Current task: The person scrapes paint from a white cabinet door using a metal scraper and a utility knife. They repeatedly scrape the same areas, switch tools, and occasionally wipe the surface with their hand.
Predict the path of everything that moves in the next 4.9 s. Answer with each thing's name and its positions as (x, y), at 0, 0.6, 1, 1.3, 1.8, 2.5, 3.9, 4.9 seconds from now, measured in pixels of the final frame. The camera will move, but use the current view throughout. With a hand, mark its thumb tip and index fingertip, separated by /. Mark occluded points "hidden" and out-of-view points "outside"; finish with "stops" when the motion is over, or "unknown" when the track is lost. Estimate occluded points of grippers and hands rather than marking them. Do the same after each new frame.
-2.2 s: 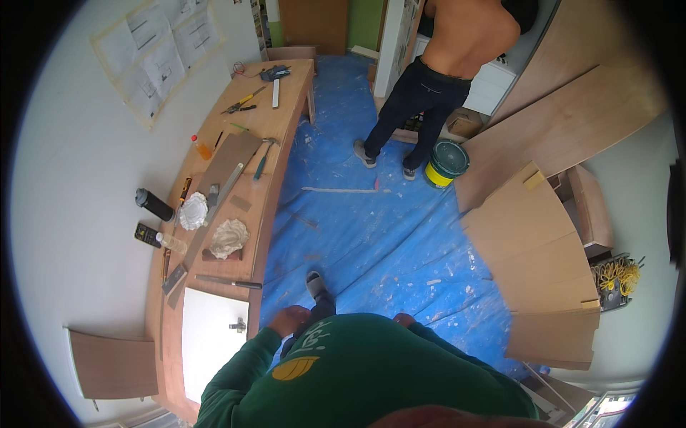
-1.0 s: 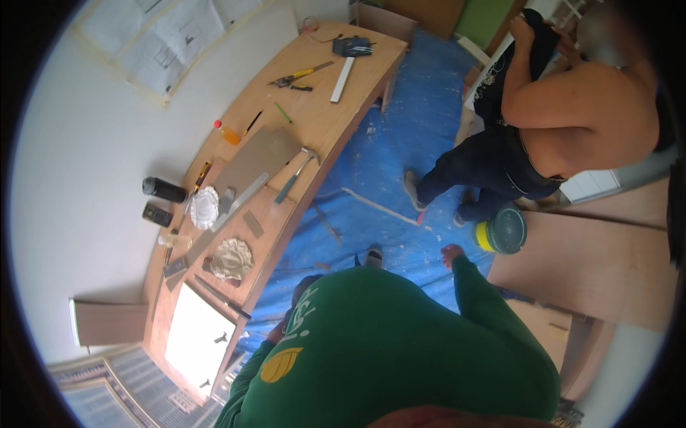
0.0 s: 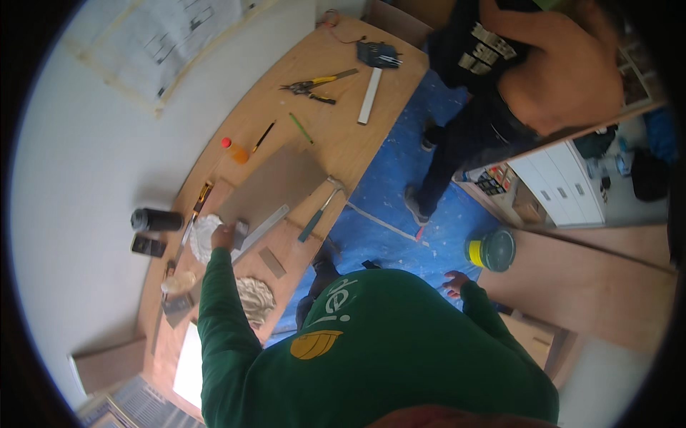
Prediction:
wide chisel with black and orange handle: (196, 212) (199, 201) (195, 204) (214, 203) (327, 274) (399, 381) outside outside
left hand: (237, 222)/(231, 228) (208, 201)/(200, 199) (205, 206)/(199, 200) (215, 213)/(211, 200) (314, 273)/(302, 279) (385, 338)/(377, 345) outside (229, 419)/(229, 416)
right hand: (444, 283)/(448, 277) (448, 290)/(452, 291) (440, 273)/(443, 276) (422, 279)/(423, 282) (418, 242)/(419, 249) (394, 238)/(398, 233) (284, 408)/(281, 403) (282, 419)/(288, 416)

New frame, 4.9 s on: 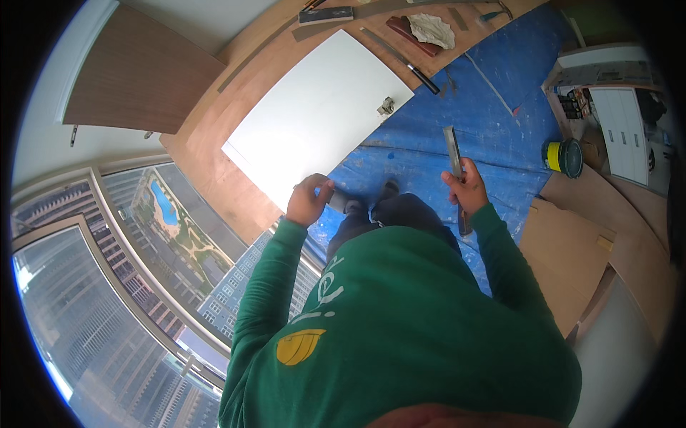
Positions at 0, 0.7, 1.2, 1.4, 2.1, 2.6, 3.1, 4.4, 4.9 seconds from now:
wide chisel with black and orange handle: (459, 180) (405, 187) (368, 188) (364, 181) (354, 162) stops
left hand: (333, 182)/(329, 183) (340, 88)/(342, 82) (340, 55)/(335, 41) (342, 56)/(336, 41) (342, 54)/(336, 40) (341, 57)/(337, 43) (347, 158)/(344, 136) (348, 168)/(351, 148) (347, 168)/(352, 148)
right hand: (446, 171)/(448, 174) (407, 176)/(404, 168) (381, 173)/(365, 177) (376, 168)/(361, 174) (367, 144)/(355, 151) (369, 137)/(358, 143) (368, 141)/(357, 144) (373, 135)/(363, 143) (373, 135)/(366, 144)

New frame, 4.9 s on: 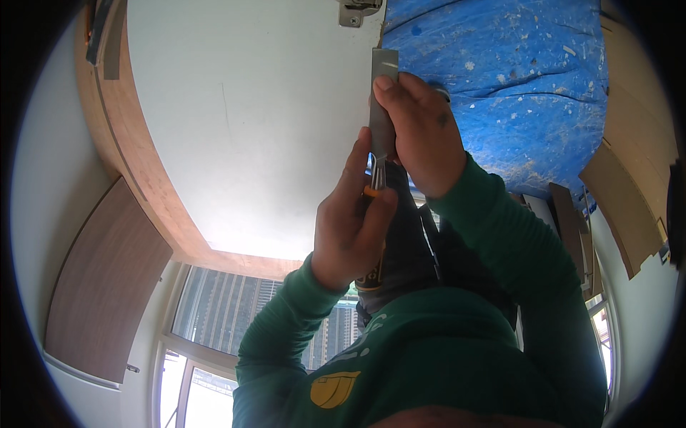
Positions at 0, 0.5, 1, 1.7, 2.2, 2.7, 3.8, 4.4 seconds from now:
right hand: (380, 88)/(381, 114) (384, 88)/(380, 114) (380, 97)/(380, 114) (385, 88)/(385, 110) (386, 92)/(383, 107) (385, 90)/(381, 105) (381, 109)/(379, 111) (385, 91)/(382, 105)

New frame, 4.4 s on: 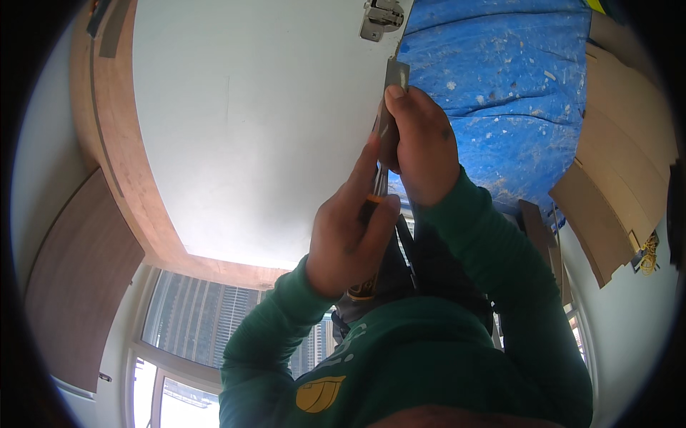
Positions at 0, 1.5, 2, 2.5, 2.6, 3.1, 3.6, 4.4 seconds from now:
left hand: (383, 208)/(366, 148) (384, 208)/(368, 146) (384, 204)/(369, 140) stops
right hand: (387, 105)/(380, 119) (396, 96)/(385, 119) (398, 92)/(386, 116) (400, 85)/(386, 113) (399, 86)/(387, 114) (396, 98)/(389, 112) (395, 85)/(385, 113) (393, 90)/(386, 109)

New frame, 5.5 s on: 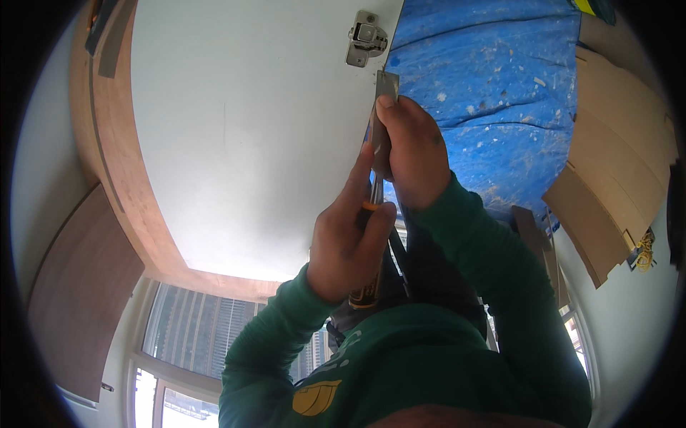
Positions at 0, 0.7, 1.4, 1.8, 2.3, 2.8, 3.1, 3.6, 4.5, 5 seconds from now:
wide chisel with black and orange handle: (375, 190) (377, 186) (377, 186) (381, 166) (431, 177) (475, 196) (485, 204) (493, 210) (491, 214) (489, 215)
left hand: (380, 213)/(360, 155) (381, 211)/(360, 151) (382, 201)/(362, 138) (388, 190)/(366, 127) (422, 212)/(411, 156) (285, 28)/outside (413, 128)/(387, 75) (391, 140)/(392, 96) (347, 103)/(331, 48) (395, 104)/(398, 48)
right hand: (381, 109)/(374, 127) (383, 106)/(376, 126) (386, 93)/(378, 117) (388, 81)/(378, 106) (449, 122)/(422, 141) (482, 156)/(471, 175) (494, 168)/(484, 185) (498, 178)/(489, 193) (489, 187)/(483, 199) (485, 188)/(480, 198)

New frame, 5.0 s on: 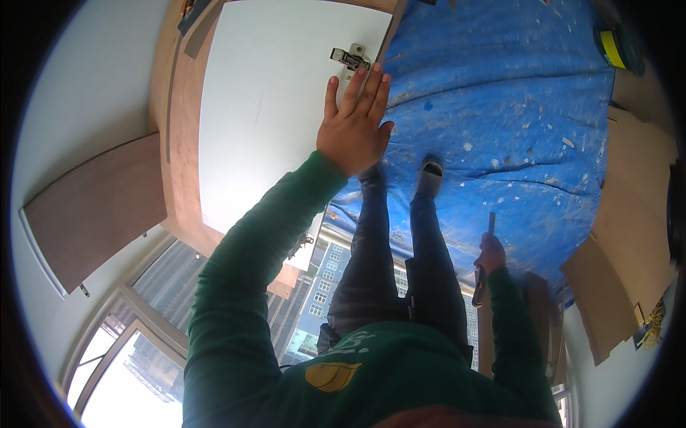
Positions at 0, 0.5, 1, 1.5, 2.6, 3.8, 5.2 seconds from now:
wide chisel with black and orange handle: (486, 260) (492, 261) (515, 283) (521, 269) (594, 361) hidden hidden
left hand: (386, 123)/(386, 76) (362, 160)/(362, 122) (390, 261)/(388, 244) (352, 267)/(355, 254) (587, 415)/(613, 380) unknown
right hand: (485, 232)/(481, 242) (490, 233)/(486, 245) (504, 265)/(507, 269) (510, 269)/(513, 271) (576, 377)/(570, 365) unknown

